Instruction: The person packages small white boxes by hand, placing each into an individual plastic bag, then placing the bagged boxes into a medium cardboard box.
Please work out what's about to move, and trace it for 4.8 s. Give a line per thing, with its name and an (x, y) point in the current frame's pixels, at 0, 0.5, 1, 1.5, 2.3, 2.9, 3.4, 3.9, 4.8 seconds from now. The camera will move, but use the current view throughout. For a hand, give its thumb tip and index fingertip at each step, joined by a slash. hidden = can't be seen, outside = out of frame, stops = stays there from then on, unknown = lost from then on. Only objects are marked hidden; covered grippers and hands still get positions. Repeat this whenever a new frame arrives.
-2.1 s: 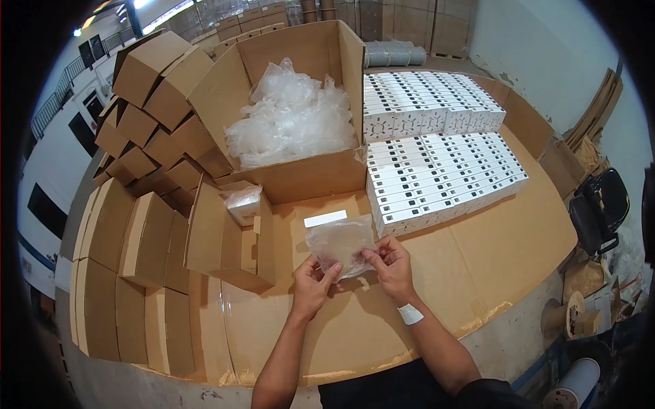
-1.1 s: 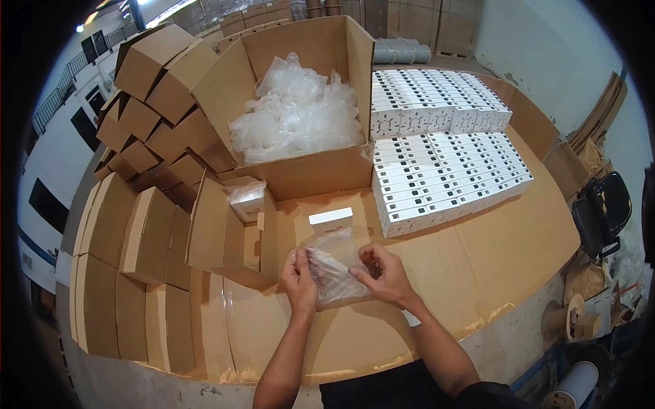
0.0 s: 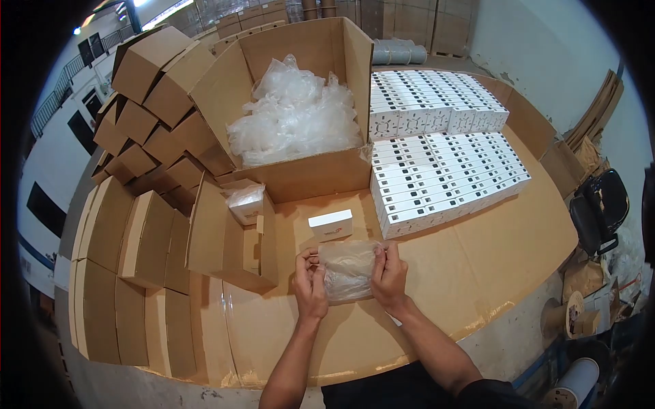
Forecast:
clear plastic bag: (347, 270) (343, 276) (336, 274) (334, 277) (335, 275) (341, 277) (322, 257) (321, 258) (320, 262)
small white box with logo: (331, 226) (331, 226) (331, 226) (331, 226) (331, 226) (331, 226) (331, 226) (320, 229) (333, 207)
left hand: (316, 256)/(322, 258) (320, 259)/(321, 266) (342, 267)/(323, 254) (345, 268)/(326, 258) (351, 275)/(337, 256) (357, 282)/(346, 262) (334, 270)/(319, 253) (331, 263)/(310, 242) (329, 268)/(319, 252)
right hand: (382, 248)/(378, 250) (370, 248)/(368, 252) (364, 248)/(367, 243) (353, 263)/(351, 255) (347, 273)/(343, 261) (344, 266)/(343, 259) (355, 221)/(347, 209) (351, 228)/(341, 220) (344, 224)/(340, 201)

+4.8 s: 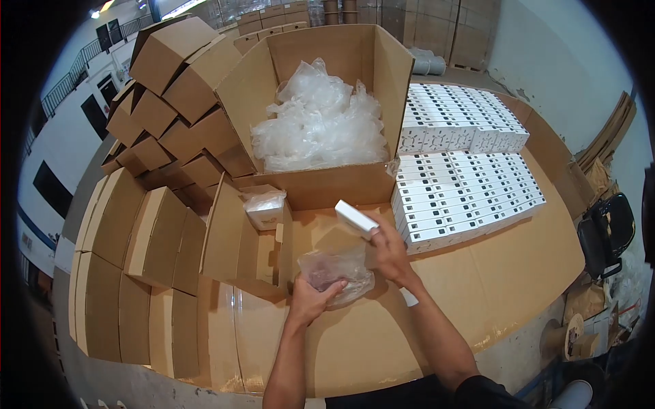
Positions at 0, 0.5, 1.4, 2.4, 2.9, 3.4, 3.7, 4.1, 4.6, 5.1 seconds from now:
clear plastic bag: (339, 275) (347, 276) (347, 283) (344, 286) (347, 284) (350, 277) (349, 273) (355, 272) (350, 268) (349, 268)
small white box with logo: (357, 221) (374, 215) (355, 240) (348, 253) (349, 256) (349, 275) (350, 275) stops
left hand: (348, 282)/(338, 265) (355, 283)/(345, 266) (354, 283)/(346, 267) (337, 265)/(335, 260) (336, 263)/(339, 261) (337, 264)/(339, 260) (333, 263)/(339, 257) (333, 264)/(339, 258) (343, 267)/(340, 258) (339, 262)/(333, 260)
right hand: (366, 239)/(364, 215) (390, 224)/(397, 207) (370, 247)/(381, 224) (362, 255)/(365, 232) (359, 270)/(362, 233) (363, 268)/(360, 254) (362, 265)/(360, 256) (373, 253)/(368, 235) (364, 265)/(361, 256) (368, 257)/(378, 264)

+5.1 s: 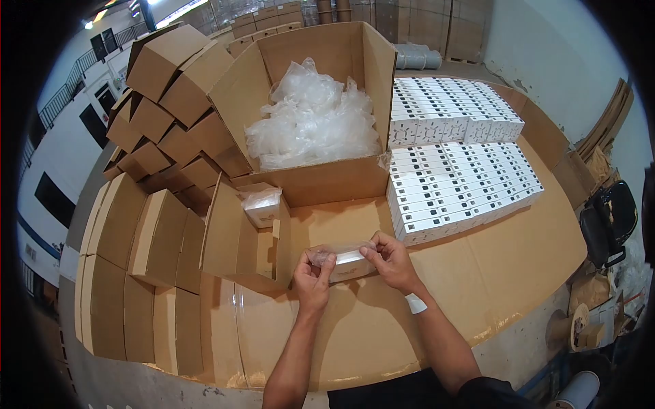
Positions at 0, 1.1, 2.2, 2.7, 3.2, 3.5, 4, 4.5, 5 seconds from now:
clear plastic bag: (345, 261) (344, 263) (347, 265) (346, 262) (343, 250) (324, 215) (254, 196) (248, 212) (256, 214)
small white box with logo: (348, 263) (347, 265) (347, 266) (346, 263) (344, 251) (325, 216) (256, 197) (249, 214) (257, 218)
left hand: (335, 255)/(329, 253) (336, 255)/(324, 247) (346, 267)/(334, 252) (345, 265)/(332, 247) (341, 314)/(320, 284) (341, 343)/(330, 319) (336, 339)/(328, 318) stops
right hand: (363, 249)/(374, 256) (360, 265)/(357, 252) (362, 268)/(355, 251) (365, 262)/(361, 245) (369, 251)/(366, 236) (353, 225)/(354, 209) (285, 198)/(281, 184) (273, 209)/(263, 201) (275, 215)/(271, 208)

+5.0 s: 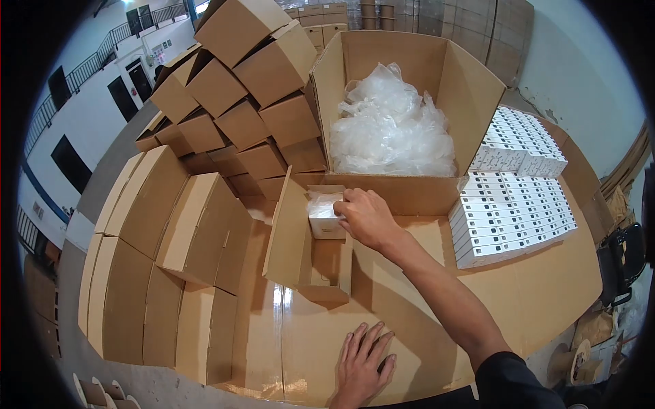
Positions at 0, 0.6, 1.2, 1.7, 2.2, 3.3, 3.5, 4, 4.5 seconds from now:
small white box with logo: hidden hidden (542, 164) (539, 162) (542, 171) (480, 195) (451, 215) (415, 241) (416, 248)
left hand: (395, 355)/(392, 334) (401, 358)/(398, 337) (425, 273)/(423, 254) (430, 266)/(424, 248) (423, 268)/(423, 252) (417, 261)/(413, 245) (407, 251)/(402, 240) (397, 251)/(393, 236) (403, 260)/(399, 243)
right hand: (346, 221)/(344, 213) (387, 247)/(384, 226) (540, 181)/(541, 168) (545, 170)/(544, 156) (550, 176)/(550, 164) (489, 203)/(490, 186) (461, 223)/(462, 204) (433, 260)/(432, 247) (432, 258)/(440, 238)

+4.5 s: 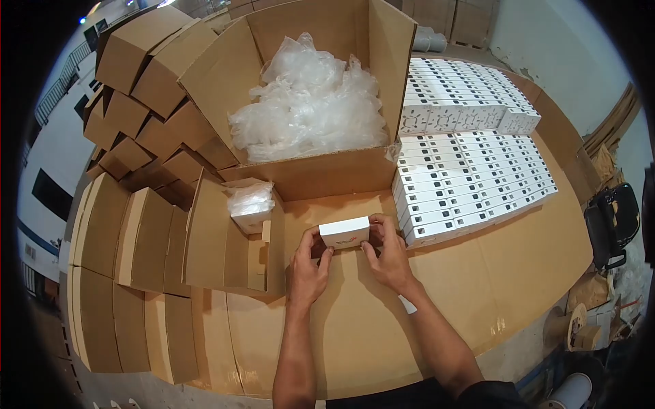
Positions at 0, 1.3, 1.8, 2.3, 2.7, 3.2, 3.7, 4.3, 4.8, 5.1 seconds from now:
clear plastic bag: hidden hidden (288, 76) (258, 107) (357, 276) (356, 277) (352, 279) (356, 295) (364, 261) (370, 253)
left hand: (332, 247)/(326, 229) (321, 109)/(312, 99) (294, 61)/(288, 65) (275, 93)/(279, 96) (336, 269)/(338, 265) (339, 264)/(340, 267) (334, 261)/(340, 268) (336, 266)/(335, 267) (367, 285)/(362, 271) (350, 282)/(344, 262)
right hand: (368, 242)/(373, 219) (374, 252)/(379, 225) (375, 252)/(379, 225) (377, 260)/(385, 227) (395, 263)/(389, 253) (381, 260)/(379, 262) (367, 269)/(370, 264) (380, 291)/(378, 263) (399, 261)/(394, 263) (403, 255)/(400, 258)

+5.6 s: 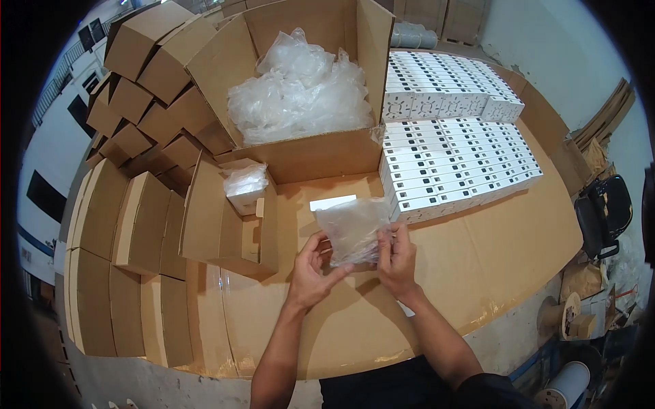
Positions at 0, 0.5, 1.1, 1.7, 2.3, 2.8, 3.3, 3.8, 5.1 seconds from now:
small white box with logo: (334, 208) (334, 208) (334, 208) (334, 208) (334, 208) (334, 208) (334, 208) (334, 208) (349, 198)
clear plastic bag: (354, 231) (347, 251) (344, 260) (338, 256) (347, 265) (346, 268) (341, 266) (333, 243) (334, 255)
left hand: (349, 257)/(341, 235) (327, 242)/(326, 236) (317, 238)/(324, 246) (304, 235)/(312, 243) (351, 256)/(330, 238) (348, 255)/(331, 239) (350, 261)/(339, 246) (342, 255)/(333, 246) (340, 256)/(331, 246)
right hand: (383, 231)/(384, 232) (369, 234)/(366, 235) (376, 232)/(372, 240) (356, 242)/(361, 245) (374, 232)/(377, 220) (362, 252)/(364, 247) (346, 251)/(347, 242) (364, 213)/(356, 199) (375, 212)/(386, 196)

